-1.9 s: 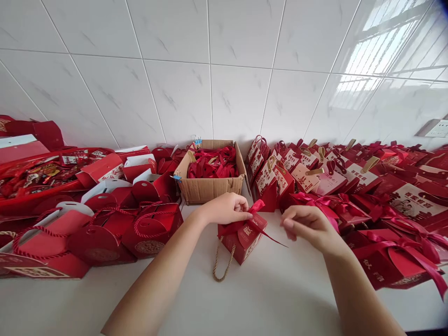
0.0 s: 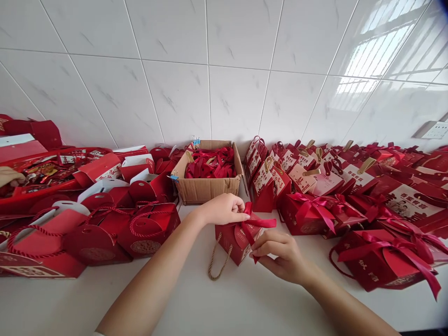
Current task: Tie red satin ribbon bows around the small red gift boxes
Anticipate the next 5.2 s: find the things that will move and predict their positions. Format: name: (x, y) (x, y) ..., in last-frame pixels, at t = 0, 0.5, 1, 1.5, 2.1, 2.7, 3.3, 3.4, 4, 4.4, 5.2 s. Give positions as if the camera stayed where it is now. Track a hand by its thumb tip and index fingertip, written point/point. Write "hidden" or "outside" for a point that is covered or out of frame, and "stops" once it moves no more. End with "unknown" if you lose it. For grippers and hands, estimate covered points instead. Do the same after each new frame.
red gift box with gold rope handle: (239, 238) (240, 237) (244, 237) (259, 260) (259, 261) (260, 260) (258, 260) (256, 259) (255, 259) (257, 258) (260, 260)
red satin ribbon: (249, 223) (250, 225) (247, 236) (257, 258) (261, 256) (261, 252) (260, 246) (258, 245) (253, 244) (256, 242) (260, 243)
left hand: (253, 219)/(240, 219) (254, 218)/(240, 217) (256, 224)/(243, 222) (270, 252)/(259, 245) (275, 251)/(258, 244) (270, 257)/(260, 246) (266, 219)/(261, 229) (266, 220)/(259, 227) (261, 219)/(254, 220) (259, 222)/(252, 225) (262, 233)/(253, 229)
right hand: (257, 252)/(256, 259) (264, 259)/(260, 241) (266, 252)/(266, 252) (299, 222)/(293, 222) (274, 240)/(274, 233) (284, 238)/(284, 235) (269, 238)/(266, 236) (261, 240)/(260, 238) (254, 246)/(254, 245) (265, 245)/(257, 234) (276, 235)/(282, 241)

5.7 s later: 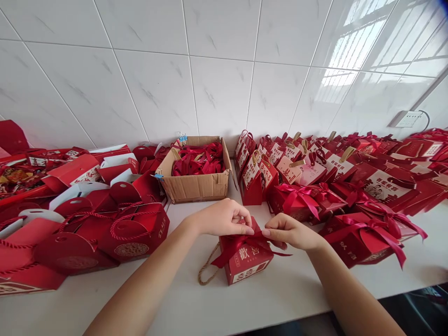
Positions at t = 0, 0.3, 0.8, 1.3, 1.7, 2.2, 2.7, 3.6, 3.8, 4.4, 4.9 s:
red gift box with gold rope handle: (246, 254) (247, 254) (247, 253) (245, 253) (245, 253) (243, 233) stops
red satin ribbon: (248, 238) (248, 239) (247, 238) (245, 239) (249, 238) (244, 217) (238, 215) (239, 215) (241, 216) (250, 219) (250, 221)
left hand: (258, 235)/(248, 234) (257, 241)/(248, 240) (256, 229)/(247, 234) (249, 214)/(242, 218) (249, 259)/(248, 236) (241, 225)/(222, 211) (227, 229)/(217, 245) (237, 254)/(220, 264) (238, 213)/(231, 220) (247, 213)/(243, 219) (247, 210)/(243, 215)
right hand: (262, 233)/(281, 248) (264, 228)/(284, 242) (268, 222)/(285, 236) (289, 194)/(297, 218) (281, 206)/(287, 223) (267, 215)/(263, 205) (247, 219)/(242, 216) (248, 218)/(243, 217) (251, 218)/(250, 209) (260, 246)/(277, 251) (265, 268)/(281, 263)

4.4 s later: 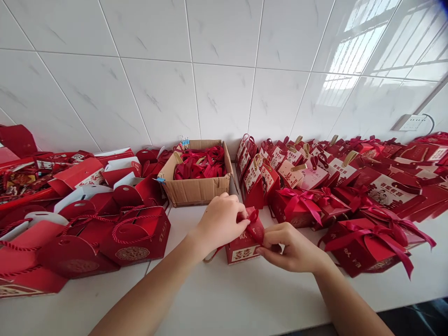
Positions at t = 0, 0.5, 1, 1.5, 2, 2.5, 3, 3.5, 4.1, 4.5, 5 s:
red gift box with gold rope handle: (244, 238) (244, 237) (246, 237) (244, 237) (246, 241) (247, 243) stops
left hand: (248, 218)/(244, 224) (249, 215)/(245, 220) (234, 213)/(244, 212) (236, 212)/(237, 222) (249, 211)/(237, 221) (248, 217)/(239, 226) (252, 223)/(243, 228) (250, 225)/(240, 231) (244, 223)/(234, 233) (249, 224)/(236, 236) (248, 225)/(227, 234)
right hand: (261, 252)/(279, 257) (266, 275)/(282, 270) (259, 216)/(254, 211) (261, 220)/(257, 213) (258, 222)/(254, 213) (260, 228)/(256, 217) (261, 225)/(259, 221) (260, 222)/(266, 223) (259, 222)/(267, 222) (260, 220)/(268, 221) (262, 221)/(278, 218)

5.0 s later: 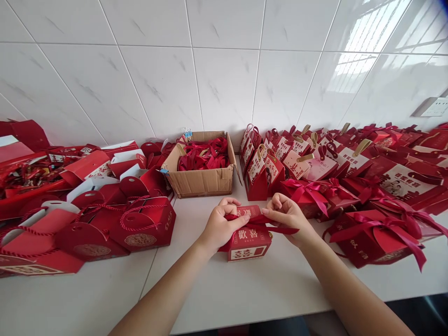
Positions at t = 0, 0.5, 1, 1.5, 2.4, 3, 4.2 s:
red satin ribbon: (255, 220) (254, 220) (250, 220) (243, 221) (242, 219) (234, 216) (239, 219)
left hand: (250, 215)/(229, 223) (248, 217)/(228, 224) (240, 207)/(230, 223) (228, 205)/(237, 205) (219, 211)/(217, 225) (220, 222)/(211, 230) (205, 204)/(203, 209)
right hand: (264, 211)/(281, 209) (264, 210)/(281, 208) (269, 206)/(274, 211) (272, 236)/(273, 232) (312, 181)/(312, 203) (242, 216)/(242, 220) (262, 206)/(252, 204)

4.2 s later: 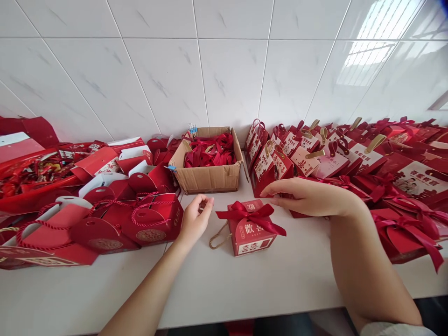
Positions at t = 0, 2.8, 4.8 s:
left hand: (214, 200)/(211, 205) (224, 204)/(231, 211) (156, 228)/(133, 214)
right hand: (274, 203)/(263, 200) (268, 137)/(264, 128) unknown

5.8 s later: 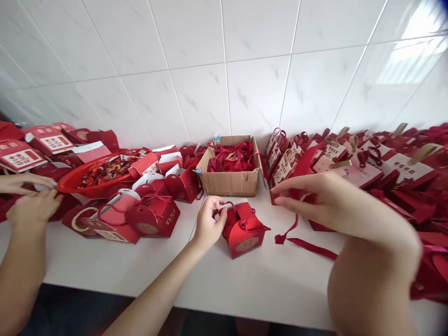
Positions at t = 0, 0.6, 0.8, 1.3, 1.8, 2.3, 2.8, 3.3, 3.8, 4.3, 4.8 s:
red gift box with red cord handles: (244, 231) (257, 218) (257, 218) (257, 218) (244, 219) stops
red satin ribbon: (293, 237) (291, 234) (294, 235) (291, 232) (281, 232) (286, 233) (291, 215) (279, 220) (273, 222) (278, 224) (284, 224)
left hand: (226, 209)/(220, 210) (232, 194)/(226, 189) (213, 188)/(217, 191) (248, 207)/(246, 196) (235, 205)/(241, 192) (246, 213)/(246, 204) (243, 209)/(239, 208) (239, 205)/(247, 198) (236, 205)/(235, 215) (238, 204)/(239, 211) (242, 208)/(248, 203)
right hand: (280, 201)/(273, 200) (274, 208)/(270, 212) (294, 203)/(287, 206) (267, 207)/(284, 213) (253, 209)/(266, 214) (261, 206)/(273, 214) (286, 191)/(280, 198) (270, 206)/(262, 210) (262, 214)/(251, 216) (253, 201)/(262, 209) (261, 203)/(271, 209)

